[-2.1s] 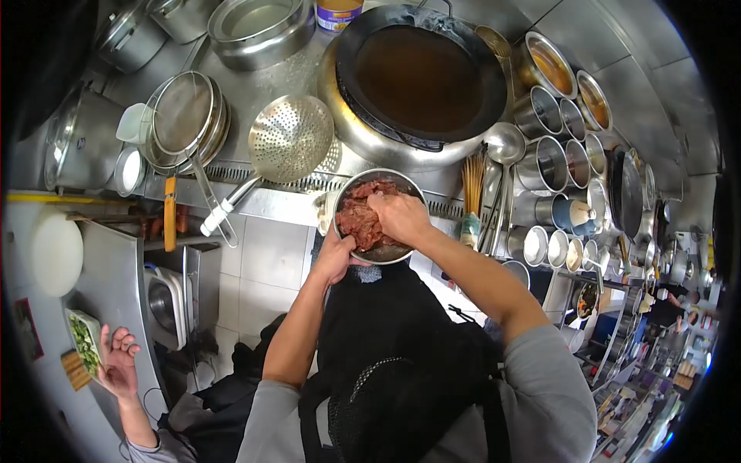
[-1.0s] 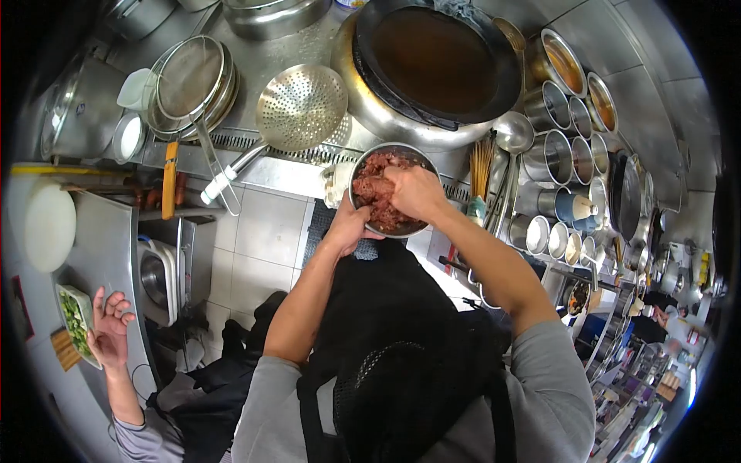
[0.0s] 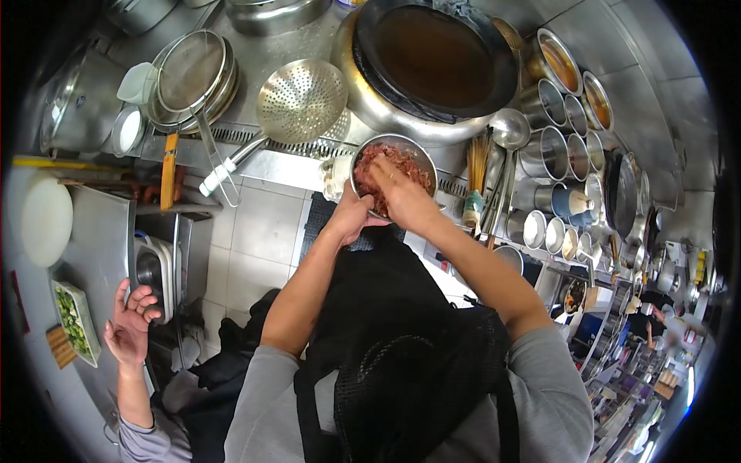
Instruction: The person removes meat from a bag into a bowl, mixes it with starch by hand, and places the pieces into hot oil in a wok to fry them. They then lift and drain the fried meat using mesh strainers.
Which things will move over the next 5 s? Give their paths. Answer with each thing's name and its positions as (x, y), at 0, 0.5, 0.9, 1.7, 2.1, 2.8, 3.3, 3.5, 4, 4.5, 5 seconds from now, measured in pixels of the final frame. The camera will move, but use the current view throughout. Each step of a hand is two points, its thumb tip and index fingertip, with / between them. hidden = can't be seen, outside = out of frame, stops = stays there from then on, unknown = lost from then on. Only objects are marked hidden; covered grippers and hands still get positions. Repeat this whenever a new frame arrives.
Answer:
steel bowl of raw meat: (394, 177) (394, 181) (394, 183) (396, 182) (395, 181) (393, 179) (389, 178) (395, 180) (409, 180) (409, 190) (398, 191)
left hand: (374, 198)/(366, 174) (369, 202)/(363, 171) (370, 202)/(367, 175) (369, 200)/(366, 170) (372, 201)/(366, 173) (371, 199)/(363, 177) (371, 205)/(368, 180) (376, 203)/(371, 172) (384, 198)/(383, 172) (382, 206)/(386, 174) (369, 203)/(378, 176)
right hand: (388, 196)/(376, 164) (368, 170)/(371, 157) (381, 170)/(385, 164) (383, 178)/(379, 171) (399, 178)/(396, 167) (382, 190)/(381, 182) (393, 199)/(401, 168) (383, 197)/(395, 167) (409, 185)/(413, 153) (382, 203)/(389, 188) (406, 222)/(384, 177)

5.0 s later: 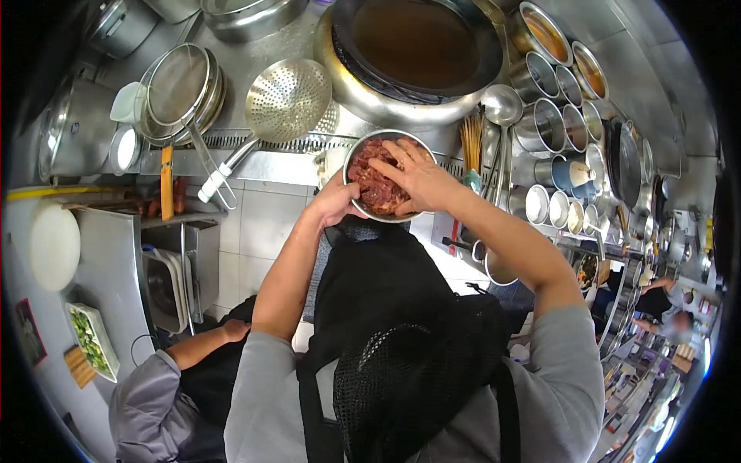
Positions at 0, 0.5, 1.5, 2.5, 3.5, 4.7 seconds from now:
steel bowl of raw meat: (390, 176) (390, 177) (392, 173) (389, 161) (402, 176) (389, 161)
left hand: (361, 191)/(369, 164) (363, 199)/(364, 166) (365, 190)/(362, 159) (368, 179)/(352, 149) (378, 197)/(370, 165) (370, 191)/(357, 158)
right hand: (401, 206)/(373, 163) (386, 160)/(377, 148) (370, 195)/(368, 157) (373, 151)/(363, 161) (369, 176)/(376, 166) (399, 157)/(394, 126)

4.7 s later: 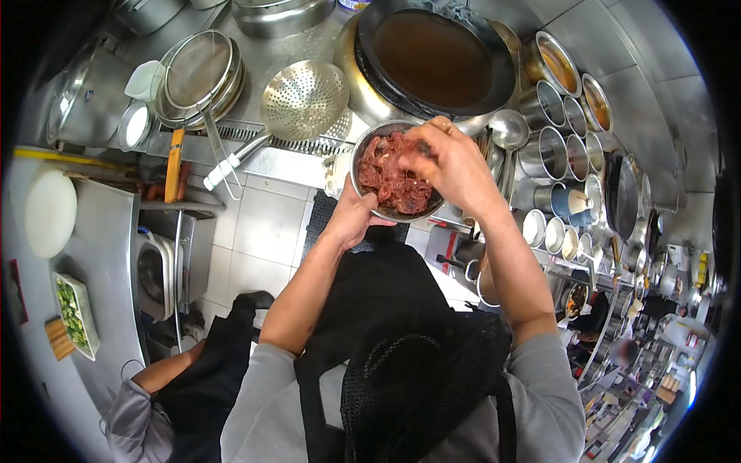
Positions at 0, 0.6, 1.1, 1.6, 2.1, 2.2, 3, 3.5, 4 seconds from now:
steel bowl of raw meat: (399, 170) (400, 164) (408, 161) (406, 159) (374, 164) (372, 164) (365, 165) stops
left hand: (379, 198)/(369, 164) (378, 196)/(368, 159) (384, 193)/(372, 150) (380, 190)/(369, 154) (356, 201)/(340, 167) (355, 201)/(339, 167) (349, 203)/(333, 168) stops
right hand: (412, 167)/(411, 136) (431, 161)/(402, 122) (451, 117)/(429, 107) (482, 57)/(486, 49) (454, 45)/(455, 45) (454, 44)/(455, 44) (459, 41)/(454, 34) (453, 25)/(456, 22) (467, 34)/(470, 32)

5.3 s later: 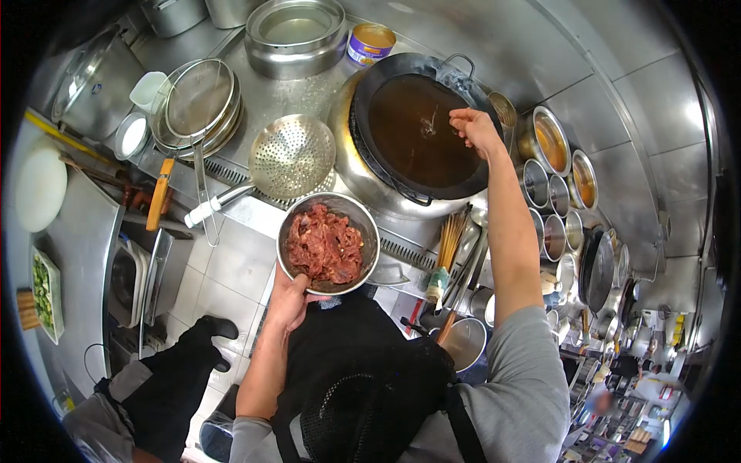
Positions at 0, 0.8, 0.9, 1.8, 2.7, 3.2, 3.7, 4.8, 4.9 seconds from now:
steel bowl of raw meat: (328, 243) (315, 244) (308, 243) (216, 262) (118, 256) (119, 246) (149, 216) (205, 215) (208, 213)
fine mesh strainer with wire handle: (200, 100) (200, 100) (200, 100) (200, 100) (199, 99) (213, 70) (510, 114) (466, 90) (488, 90)
left hand: (310, 281)/(301, 243) (297, 282)/(293, 246) (291, 282)/(287, 246) (215, 310)/(197, 282) (118, 288)/(116, 277) (119, 281)/(116, 265) (144, 259)/(138, 237) (200, 269)/(186, 238) (203, 267)/(189, 235)
right hand: (451, 123)/(449, 118) (339, 245)/(319, 232) (330, 250)/(315, 231) (185, 370)/(162, 365) (197, 160)/(201, 165) (213, 158)/(212, 150) (520, 200)/(525, 201) (497, 162)/(495, 163) (517, 162)/(520, 159)

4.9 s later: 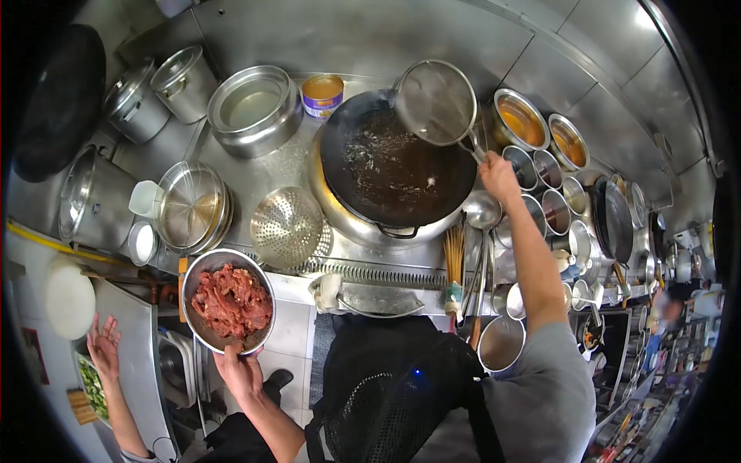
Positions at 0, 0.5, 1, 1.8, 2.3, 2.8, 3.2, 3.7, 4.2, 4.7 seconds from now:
steel bowl of raw meat: (228, 301) (234, 290) (231, 295) (234, 306) (244, 295) (248, 298) (254, 295) (262, 300) (280, 309) (283, 307)
fine mesh strainer with wire handle: (437, 103) (441, 155) (387, 167) (437, 117) (379, 145) (421, 107) (442, 141) (406, 174) (380, 168) (474, 85)
left hand: (236, 344)/(219, 321) (238, 331)/(222, 311) (235, 337)/(219, 317) (238, 348)/(222, 331) (249, 339)/(231, 320) (254, 344)/(234, 324) (258, 340)/(239, 320) (267, 346)/(248, 323) (287, 356)/(268, 337) (291, 350)/(283, 337)
right hand: (483, 163)/(487, 158) (499, 191)/(500, 188) (441, 217)/(443, 220) (486, 164)/(489, 159) (439, 186)/(440, 189) (473, 162)/(471, 159) (502, 176)/(500, 170) (474, 213)/(471, 219) (455, 213)/(455, 219) (502, 151)/(501, 151)

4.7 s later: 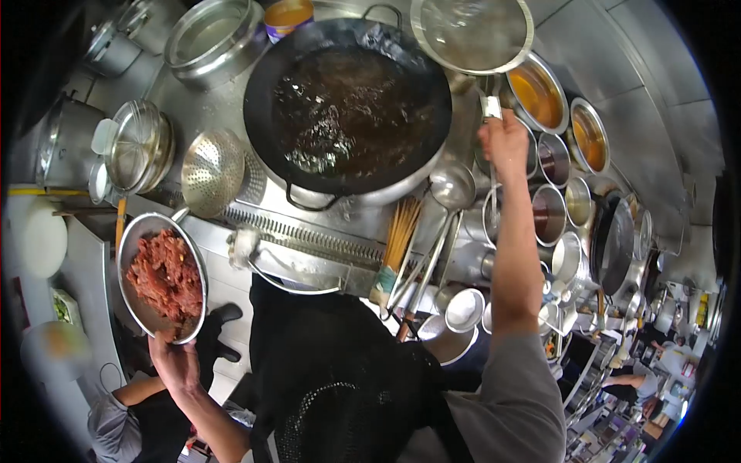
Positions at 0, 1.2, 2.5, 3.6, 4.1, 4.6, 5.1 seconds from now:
steel bowl of raw meat: (162, 278) (119, 278) (218, 220) (190, 228) (196, 233) (230, 199) (244, 186)
fine mesh strainer with wire handle: (472, 27) (134, 139) stops
handful of meat slices: hidden hidden (246, 217) (222, 138) stops
handful of meat slices: hidden hidden hidden hidden hidden (238, 195) (267, 157)
left hand: (162, 325)/(161, 309) (127, 313)/(112, 290) (205, 253)/(198, 209) (187, 265)/(175, 233) (189, 264)/(177, 227) (219, 238)/(206, 195) (230, 226)/(217, 186)
right hand: (488, 120)/(486, 119) (98, 206)/(102, 190) (228, 236)/(233, 215) (308, 48)/(320, 38) (183, 236)/(176, 220) (222, 204)/(230, 195) (253, 149)/(256, 151)

